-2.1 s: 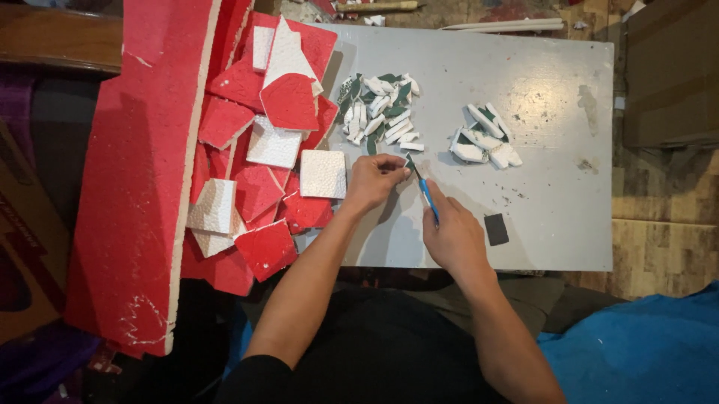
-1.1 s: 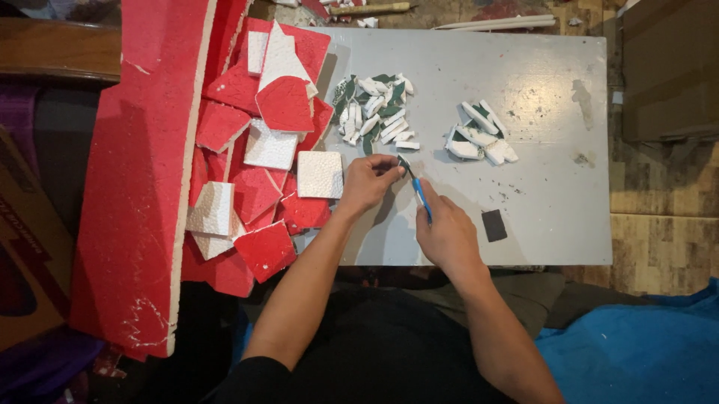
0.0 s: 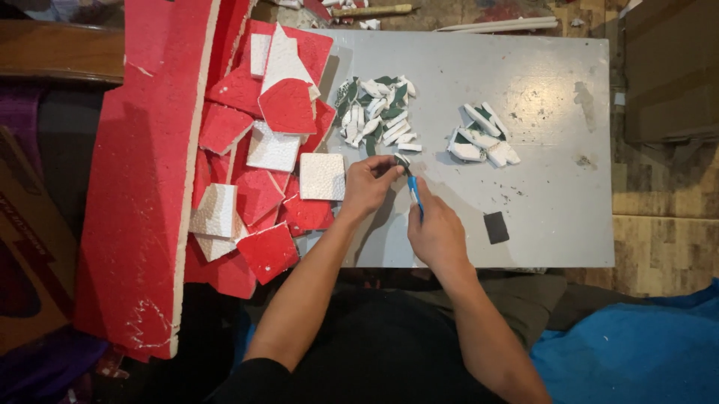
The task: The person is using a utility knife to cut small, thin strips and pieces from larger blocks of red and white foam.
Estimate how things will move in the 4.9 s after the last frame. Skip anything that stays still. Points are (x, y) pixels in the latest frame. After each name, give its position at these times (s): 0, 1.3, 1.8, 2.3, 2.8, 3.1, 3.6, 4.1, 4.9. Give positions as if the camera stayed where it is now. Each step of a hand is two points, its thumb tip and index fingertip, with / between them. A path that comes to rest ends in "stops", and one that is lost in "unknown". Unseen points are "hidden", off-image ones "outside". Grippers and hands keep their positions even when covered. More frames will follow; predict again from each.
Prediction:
blue utility knife: (415, 191) (410, 189) (458, 227) (428, 229) (416, 268) (456, 237) (465, 217) (462, 172) (448, 170)
green-faced foam block: (466, 151) (466, 151) (466, 151) (466, 151) (466, 151) (469, 153) (420, 156) (420, 176) (413, 172)
left hand: (402, 168)/(397, 160) (400, 172)/(394, 164) (395, 162)/(386, 149) (393, 179)/(389, 159) (393, 142)/(397, 133) (467, 160)/(452, 144) (415, 167)/(405, 158) (403, 182)/(402, 176) (404, 177)/(391, 161)
right hand: (415, 208)/(419, 182) (408, 211)/(415, 183) (450, 236)/(462, 220) (417, 239)/(429, 225) (410, 284)/(417, 272) (442, 251)/(452, 241) (450, 228)/(456, 223) (441, 182)/(452, 179) (425, 184)/(442, 178)

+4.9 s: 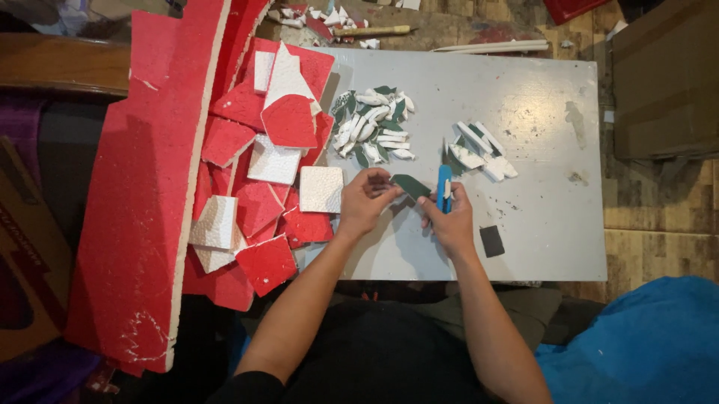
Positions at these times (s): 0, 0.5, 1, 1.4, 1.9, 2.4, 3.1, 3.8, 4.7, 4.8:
blue utility knife: (444, 184) (431, 192) (422, 206) (432, 211) (429, 213) (421, 204) (440, 181) (439, 228) (426, 208) (425, 208)
small white foam chunk: hidden hidden hidden hidden hidden hidden (420, 187) (418, 230) (357, 309) (357, 309)
left hand: (401, 191)/(388, 175) (399, 186)/(390, 164) (399, 184)/(393, 170) (394, 184)/(399, 175) (395, 185)/(403, 178) (395, 185)/(404, 180) (396, 192)/(397, 183) (397, 180)/(394, 173) stops
right hand: (422, 198)/(438, 193) (422, 205)/(429, 197) (419, 220)/(424, 202) (430, 223)/(433, 205) (426, 224)/(428, 206) (422, 218)/(424, 199) (437, 191)/(431, 187) (441, 236)/(432, 235) (425, 222)/(427, 197) (423, 222)/(426, 199)

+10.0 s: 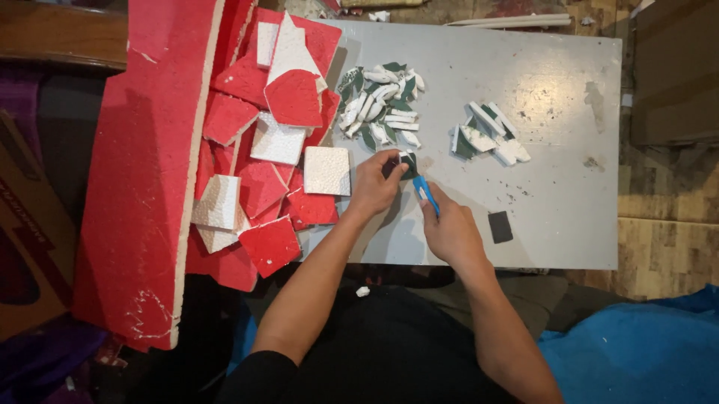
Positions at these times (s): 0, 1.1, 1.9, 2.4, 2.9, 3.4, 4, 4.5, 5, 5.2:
blue utility knife: (425, 192) (431, 195) (422, 194) (417, 186) (444, 246) (429, 204) (427, 203) (430, 195) stops
left hand: (404, 163)/(401, 155) (410, 173)/(393, 166) (407, 173)/(409, 162) (406, 174)/(408, 162) (405, 178)/(401, 162) (400, 174)/(399, 161) (400, 174)/(399, 162) (405, 165)/(405, 153) stops
right hand: (423, 204)/(427, 186) (430, 217)/(438, 187) (422, 215)/(428, 187) (418, 209)/(424, 182) (437, 265)/(451, 236) (428, 220)/(434, 192) (426, 221)/(432, 190) (430, 211)/(433, 184) stops

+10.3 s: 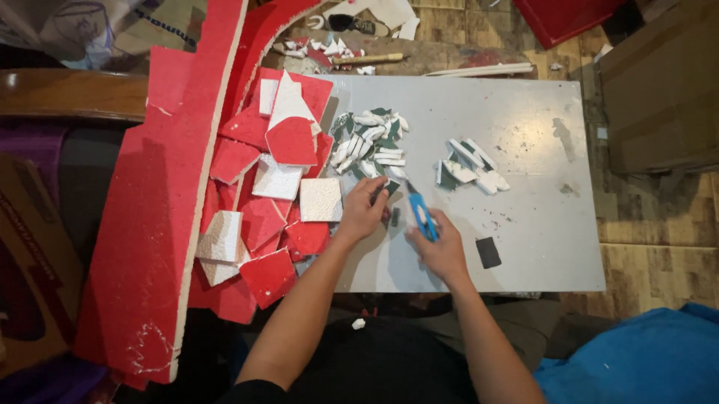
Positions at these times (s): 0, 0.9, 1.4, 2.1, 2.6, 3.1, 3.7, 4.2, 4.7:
blue utility knife: (421, 213) (419, 220) (414, 224) (413, 222) (414, 217) (418, 231) (420, 226) (416, 216) (411, 215)
left hand: (384, 190)/(386, 178) (391, 196)/(389, 188) (393, 196)/(389, 189) (392, 198)/(390, 191) (390, 194)/(386, 187) (388, 193)/(382, 176) (400, 200)/(386, 185) (393, 199)/(391, 189) (393, 196)/(390, 187)

